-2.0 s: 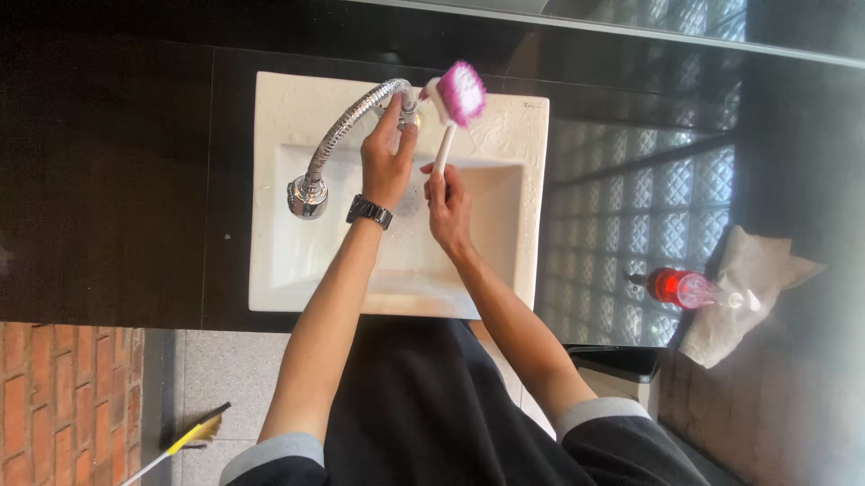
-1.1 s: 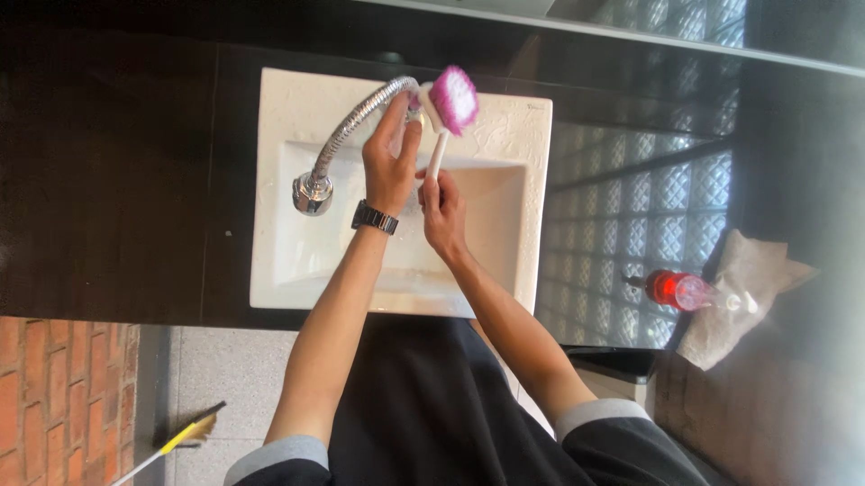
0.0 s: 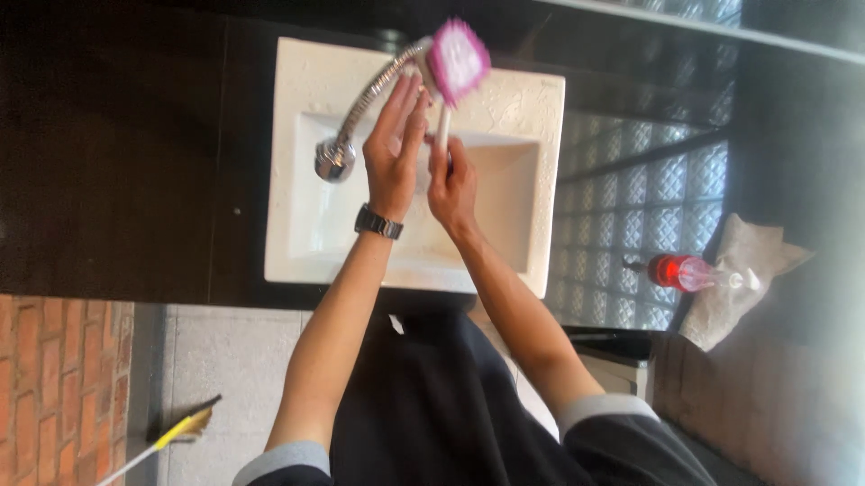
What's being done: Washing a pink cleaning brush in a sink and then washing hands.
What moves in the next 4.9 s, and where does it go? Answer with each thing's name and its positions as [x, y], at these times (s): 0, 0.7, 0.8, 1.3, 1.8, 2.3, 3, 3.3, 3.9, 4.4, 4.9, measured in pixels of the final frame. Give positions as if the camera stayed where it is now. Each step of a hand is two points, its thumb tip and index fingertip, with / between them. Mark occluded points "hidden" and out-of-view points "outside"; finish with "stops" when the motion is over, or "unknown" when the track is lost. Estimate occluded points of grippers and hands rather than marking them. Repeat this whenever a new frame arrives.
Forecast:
pink cleaning brush with white handle: [445, 116] [448, 114] [455, 113] [460, 147] [434, 151] [422, 140] [424, 144] [448, 159] [463, 124] [462, 120] [459, 142]
chrome flexible faucet spout: [370, 92] [386, 108] [389, 107] [370, 95] stops
left hand: [419, 116]/[405, 76] [440, 121]/[428, 82] [440, 121]/[434, 84] [402, 90]/[395, 65] [393, 103]/[397, 94] [368, 109]/[375, 101] [366, 99]/[369, 84] [400, 95]/[403, 86] [439, 100]/[415, 84] [436, 103]/[413, 86] [415, 120]/[400, 98]
right hand: [439, 146]/[430, 139] [441, 147]/[437, 149] [447, 147]/[443, 149] [460, 184]/[445, 186] [447, 185]/[443, 195] [437, 172]/[433, 184] [448, 168]/[436, 186] [469, 183]/[455, 208] [448, 157]/[450, 163] [446, 157]/[450, 158] [436, 185]/[446, 174]

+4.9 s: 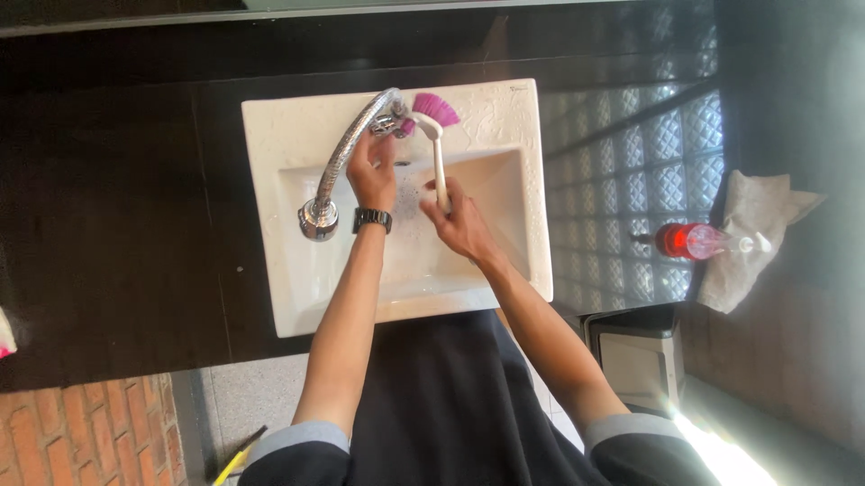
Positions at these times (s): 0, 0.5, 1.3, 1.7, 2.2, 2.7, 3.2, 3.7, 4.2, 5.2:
pink cleaning brush with white handle: [438, 155] [428, 177] [425, 168] [419, 169] [419, 179] [417, 173] [430, 163] [421, 173] [405, 149] [417, 171]
left hand: [392, 141]/[373, 123] [379, 141]/[367, 120] [378, 150]/[363, 120] [368, 135]/[374, 114] [366, 137]/[360, 121] [366, 137]/[366, 118] [375, 133]/[356, 113] [368, 140]/[360, 119] [345, 142]/[349, 123] [353, 142]/[359, 120]
right hand: [424, 202]/[432, 188] [450, 207]/[449, 201] [447, 196]/[447, 189] [441, 196]/[441, 187] [441, 204]/[439, 200] [436, 196]/[437, 193] [446, 186]/[441, 190] [442, 195]/[439, 199] [422, 173]/[430, 182] [436, 195]/[437, 201]

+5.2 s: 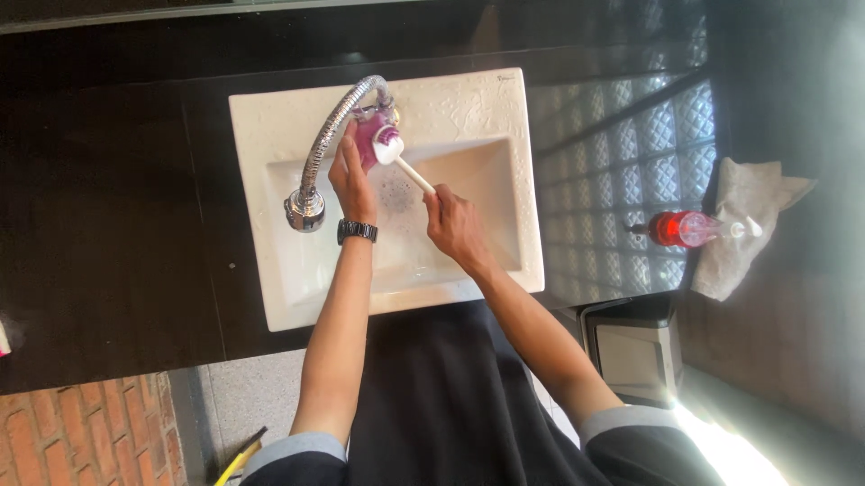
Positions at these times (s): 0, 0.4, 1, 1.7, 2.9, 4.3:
pink cleaning brush with white handle: [409, 170] [398, 150] [408, 163] [406, 178] [395, 151] [408, 133]
left hand: [344, 142]/[350, 121] [343, 145]/[350, 131] [342, 144]/[355, 123] [351, 143]/[352, 126] [344, 148]/[346, 129] [377, 116]/[344, 81]
right hand: [430, 194]/[431, 200] [420, 174]/[423, 181] [429, 189]/[430, 195] [424, 200]/[437, 210] [414, 180]/[423, 188] [426, 170]/[432, 178]

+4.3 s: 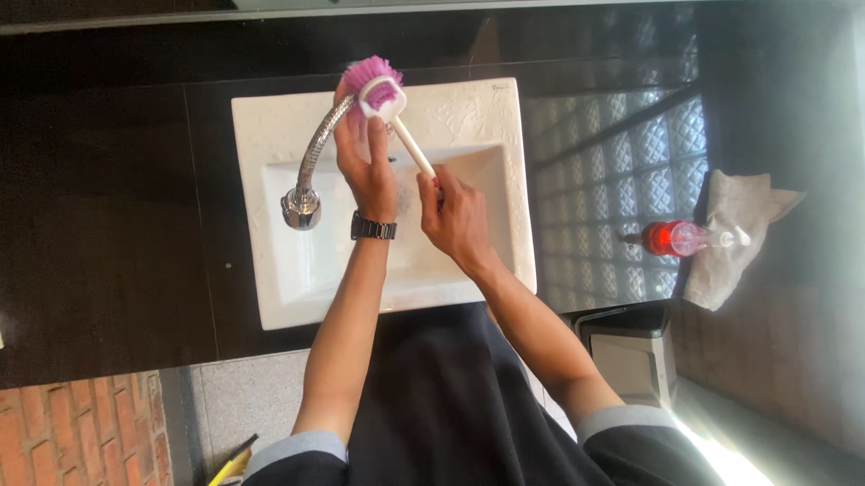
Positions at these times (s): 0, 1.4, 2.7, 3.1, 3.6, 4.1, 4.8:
pink cleaning brush with white handle: [407, 139] [382, 230] [397, 248] [395, 231] [396, 167] [394, 114] [426, 118]
chrome flexible faucet spout: [320, 135] [329, 155] [355, 158] [355, 153] [353, 122] [333, 118] [329, 159]
left hand: [377, 121]/[345, 87] [296, 190]/[318, 177] [316, 211]/[342, 191] [333, 212]/[333, 183] [333, 161]/[329, 130] [347, 126]/[343, 102] [372, 177]/[371, 141]
right hand: [423, 176]/[429, 185] [412, 247]/[410, 239] [425, 263]/[428, 258] [418, 247]/[421, 242] [424, 185]/[427, 180] [423, 121]/[435, 117] [447, 127]/[448, 132]

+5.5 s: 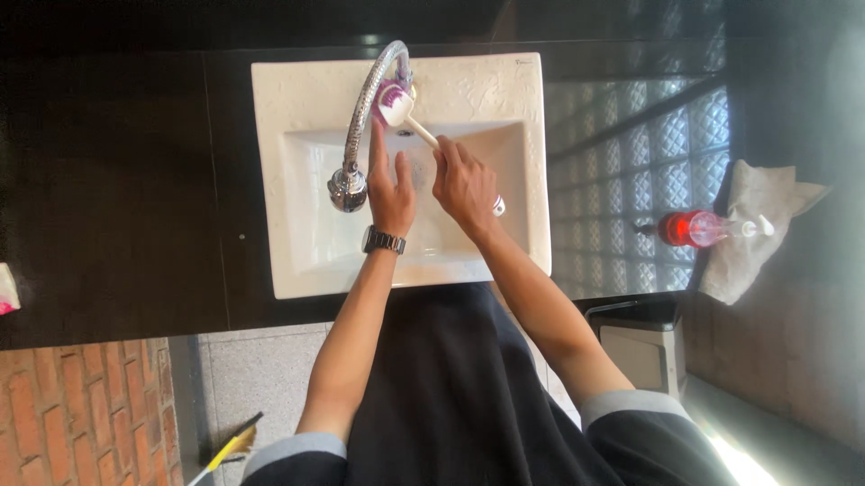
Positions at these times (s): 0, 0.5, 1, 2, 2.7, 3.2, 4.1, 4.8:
pink cleaning brush with white handle: [422, 131] [450, 126] [467, 168] [494, 171] [487, 235] [372, 230] [362, 236] [377, 236]
left hand: [400, 154]/[374, 120] [405, 170]/[385, 140] [432, 194]/[418, 170] [386, 250]/[369, 230] [371, 256]/[364, 255] [357, 241]/[336, 204] [299, 204]/[280, 170] [329, 210]/[303, 175]
right hand: [439, 152]/[439, 141] [468, 149]/[468, 137] [484, 182]/[481, 174] [503, 194]/[507, 180] [482, 235]/[507, 250] [387, 237]/[387, 235] [378, 243]/[378, 238] [393, 234]/[394, 236]

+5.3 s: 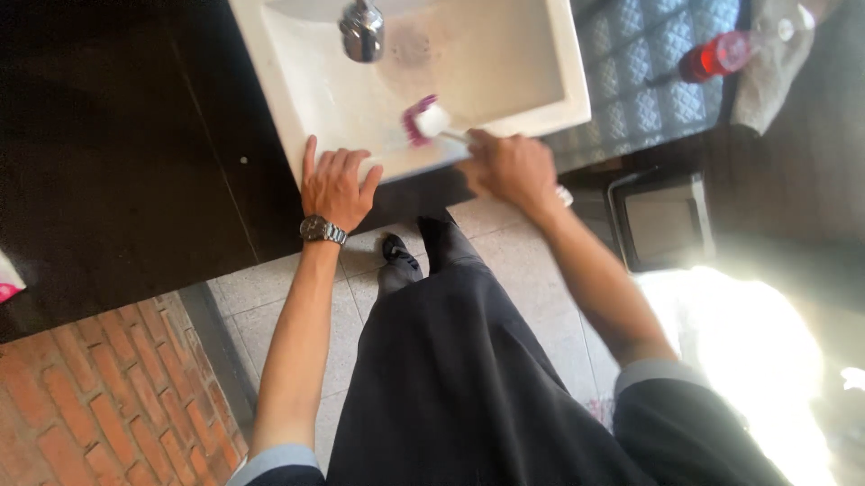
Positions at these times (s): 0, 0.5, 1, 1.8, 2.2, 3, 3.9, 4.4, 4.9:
pink cleaning brush with white handle: [456, 136] [494, 129] [467, 133] [498, 114] [492, 120] [397, 88] [417, 85] [407, 81] [443, 101]
left hand: [378, 165]/[367, 155] [416, 177]/[413, 151] [440, 117]/[431, 80] [446, 87]/[440, 83] [433, 103]/[426, 108] [364, 64]/[370, 70] [348, 75]/[351, 70] [343, 66]/[347, 58] [345, 95]/[353, 93]
right hand: [468, 151]/[472, 139] [506, 148]/[504, 148] [485, 150]/[467, 162] [522, 122]/[521, 121] [520, 125]/[520, 126] [420, 83]/[429, 87] outside outside [355, 83]/[357, 55]

